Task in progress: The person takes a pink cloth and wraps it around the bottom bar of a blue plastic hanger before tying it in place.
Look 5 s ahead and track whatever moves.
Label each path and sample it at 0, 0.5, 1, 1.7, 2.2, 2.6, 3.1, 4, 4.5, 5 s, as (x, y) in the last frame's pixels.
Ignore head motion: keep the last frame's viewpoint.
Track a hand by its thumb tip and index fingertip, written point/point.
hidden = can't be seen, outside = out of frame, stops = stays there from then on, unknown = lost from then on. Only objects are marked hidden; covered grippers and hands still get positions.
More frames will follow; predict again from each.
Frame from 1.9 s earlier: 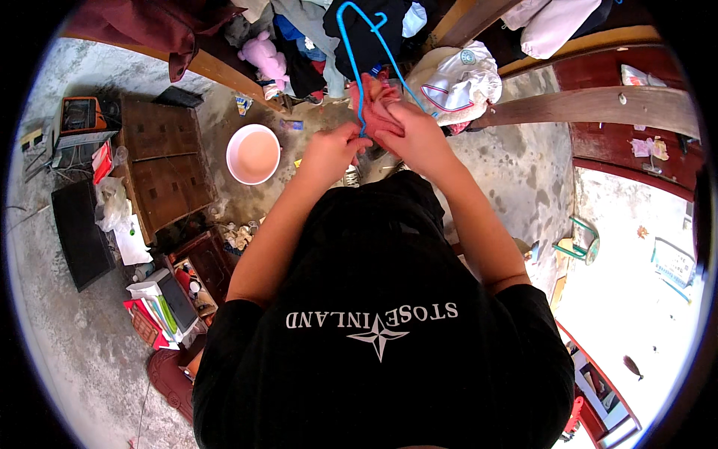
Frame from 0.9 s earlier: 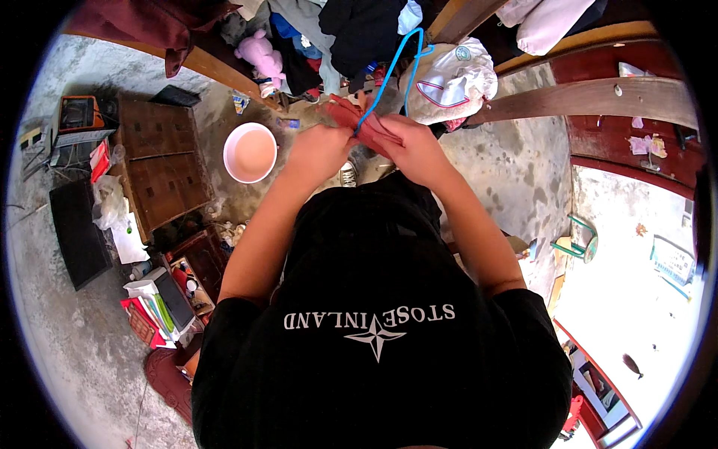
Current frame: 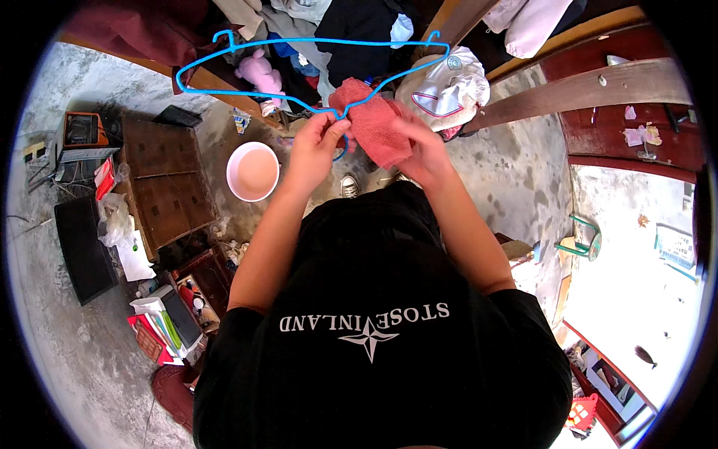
blue plastic hanger: (320, 70) (319, 61) (323, 54) (335, 48) (337, 45) (333, 55) (342, 41) (348, 33) (338, 50) (346, 44)
pink cloth: (372, 121) (378, 115) (357, 95) (381, 75) (376, 83) (431, 51) (384, 71) (376, 79) (431, 59) (399, 66)
left hand: (344, 121)/(345, 126) (343, 115)/(347, 110) (351, 116)/(357, 110) (371, 113)/(372, 113) (363, 107)/(370, 108) (354, 114)/(359, 118) (361, 106)/(366, 110) (361, 97)/(369, 104) (348, 109)/(354, 114) (361, 105)/(363, 111)
right hand: (400, 122)/(376, 98) (398, 137)/(380, 82) (367, 99)/(362, 82) (398, 64)/(388, 55) (388, 67)/(379, 61) (447, 38)/(437, 31) (396, 59)/(385, 49) (387, 66)/(374, 55) (442, 45)/(438, 42) (412, 51)/(403, 42)

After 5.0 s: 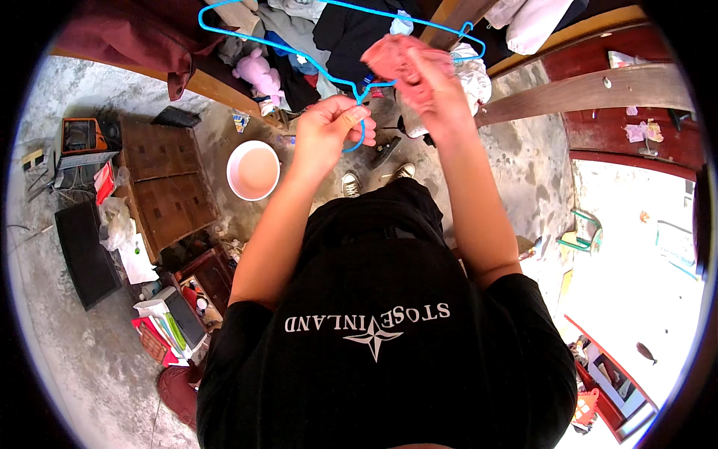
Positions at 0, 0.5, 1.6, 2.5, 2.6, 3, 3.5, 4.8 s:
blue plastic hanger: (348, 45) (353, 37) (323, 69) (298, 106) (297, 107) (303, 96) (327, 99) (372, 101)
pink cloth: (402, 67) (384, 78) (444, 66) (421, 125) (424, 127) (429, 130) (395, 138) (386, 80)
left hand: (363, 107)/(366, 113) (359, 101)/(365, 107) (331, 132)/(335, 136) (308, 143)/(312, 153) (308, 143)/(312, 153) (302, 139)/(300, 148) (323, 144)/(319, 149) (340, 152)/(322, 144)
right hand: (415, 52)/(406, 42) (389, 62)/(379, 53) (449, 54)/(434, 46) (417, 136)/(408, 104) (419, 141)/(413, 107) (428, 151)/(423, 119) (390, 157)/(396, 135) (384, 77)/(391, 54)

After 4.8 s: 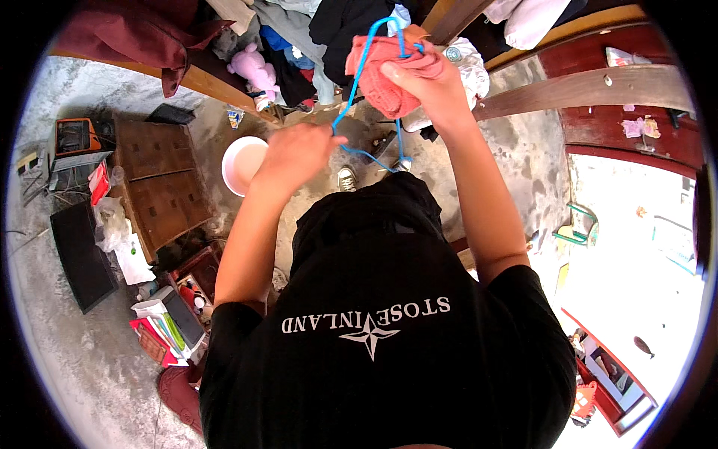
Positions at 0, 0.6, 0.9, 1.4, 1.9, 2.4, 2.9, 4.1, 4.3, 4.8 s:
blue plastic hanger: (372, 95) (350, 88) (352, 86) (338, 94) (337, 113) (353, 140) (331, 133) (369, 142) (337, 122) (337, 117)
pink cloth: (388, 74) (409, 38) (420, 41) (446, 50) (403, 101) (368, 122) (420, 132) (389, 125) (428, 130) (446, 95)
left hand: (340, 147)/(321, 139) (352, 157)/(360, 135) (349, 156)/(353, 160) (322, 168)/(320, 176) (292, 163)/(286, 164) (317, 169)/(304, 179) (288, 167)/(282, 184) (331, 158)/(314, 178) (292, 150)/(282, 175) (294, 152)/(297, 180)
right hand: (386, 71)/(393, 48) (436, 36)/(422, 17) (444, 35)/(431, 19) (449, 44)/(444, 27) (408, 121)/(411, 96) (367, 146)/(370, 116) (419, 150)/(410, 119) (386, 142)/(383, 114) (426, 147)/(415, 120) (445, 91)/(443, 70)

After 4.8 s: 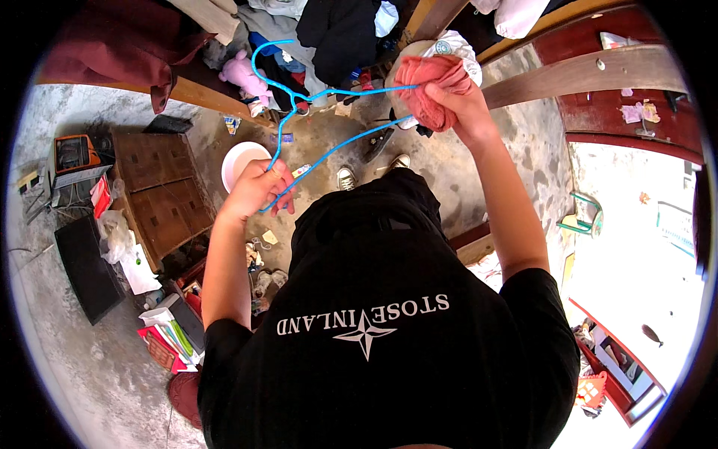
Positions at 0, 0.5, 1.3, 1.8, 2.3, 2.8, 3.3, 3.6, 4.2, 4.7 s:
blue plastic hanger: (323, 121) (333, 126) (386, 118) (343, 77) (323, 70) (324, 92) (356, 118) (311, 94) (277, 103) (300, 93)
pink cloth: (432, 90) (450, 104) (440, 73) (361, 88) (342, 106) (388, 112) (360, 97) (385, 109) (405, 107) (396, 83)
left hand: (283, 159)/(289, 186) (300, 164)/(305, 188) (330, 166)/(328, 164) (332, 139)/(341, 155) (326, 128)/(344, 126) (289, 137)/(273, 94) (336, 164)/(327, 173) (305, 142)/(303, 155) (286, 149)/(287, 163) (309, 136)/(319, 150)
right hand: (431, 86)/(427, 64) (445, 105)/(435, 76) (443, 59)/(437, 55) (380, 72)/(368, 66) (339, 103)/(337, 84) (382, 126)/(388, 97) (349, 109)/(358, 80) (385, 125)/(389, 102) (406, 124)/(403, 90) (393, 88)/(389, 64)

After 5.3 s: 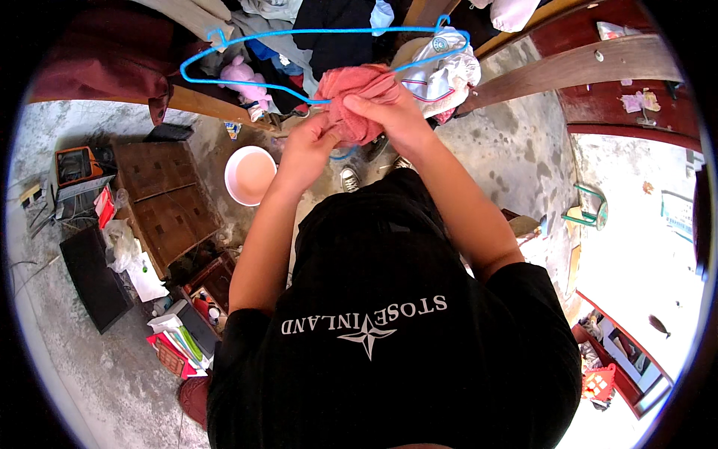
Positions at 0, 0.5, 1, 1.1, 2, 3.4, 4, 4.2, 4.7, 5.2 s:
blue plastic hanger: (328, 63) (362, 98) (366, 100) (362, 101) (332, 74) (354, 150) (329, 127) (329, 126) (329, 110) (398, 110)
pink cloth: (357, 101) (398, 109) (407, 122) (406, 120) (378, 109) (386, 132) (435, 112) (445, 95) (512, 72) (415, 112)
left hand: (337, 126)/(342, 119) (309, 152)/(317, 139) (317, 157)/(327, 157) (315, 154)/(325, 156) (338, 153)/(340, 149) (291, 165)/(291, 170) (265, 163)/(273, 181) (272, 167)/(285, 189) (294, 166)/(309, 184) (344, 156)/(349, 140)
right hand: (352, 98)/(348, 77) (398, 120)/(390, 83) (405, 141)/(403, 115) (403, 133)/(405, 109) (386, 100)/(369, 85) (385, 156)/(384, 125) (429, 121)/(428, 89) (443, 96)/(438, 71) (536, 74)/(520, 60) (447, 104)/(420, 88)

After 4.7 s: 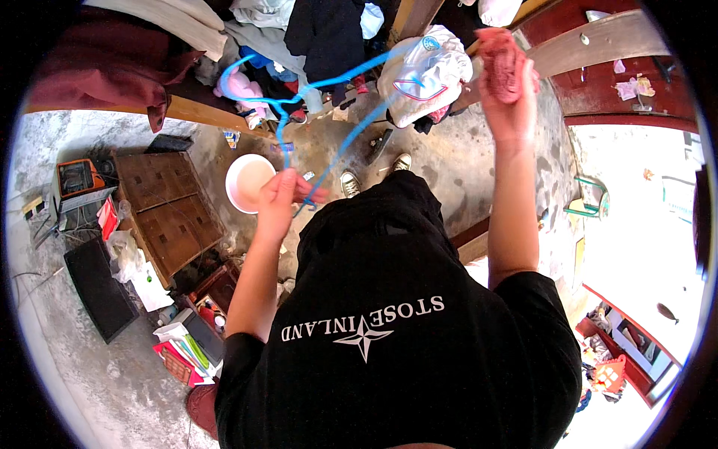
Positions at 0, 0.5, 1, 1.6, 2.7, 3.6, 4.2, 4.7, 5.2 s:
blue plastic hanger: (323, 112) (390, 109) (387, 137) (365, 148) (371, 92) (370, 88) (378, 88) (377, 76) (365, 65)
pink cloth: (501, 65) (407, 109) (425, 121) (422, 110) (400, 93) (372, 97) (378, 99) (365, 87) (352, 93)
left hand: (291, 169)/(307, 186) (340, 157)/(344, 141) (339, 176)/(338, 162) (315, 182)/(310, 174) (325, 153)/(323, 155) (344, 137)/(341, 155) (345, 139)/(339, 164) (355, 136)/(340, 154) (307, 116)/(324, 117)
right hand: (525, 65)/(508, 52) (437, 99)/(410, 86) (462, 115)/(430, 86) (457, 97)/(430, 78) (425, 82)/(408, 68) (400, 88)/(378, 72) (385, 107)/(387, 92) (371, 97)/(395, 92) (358, 122)/(367, 116)

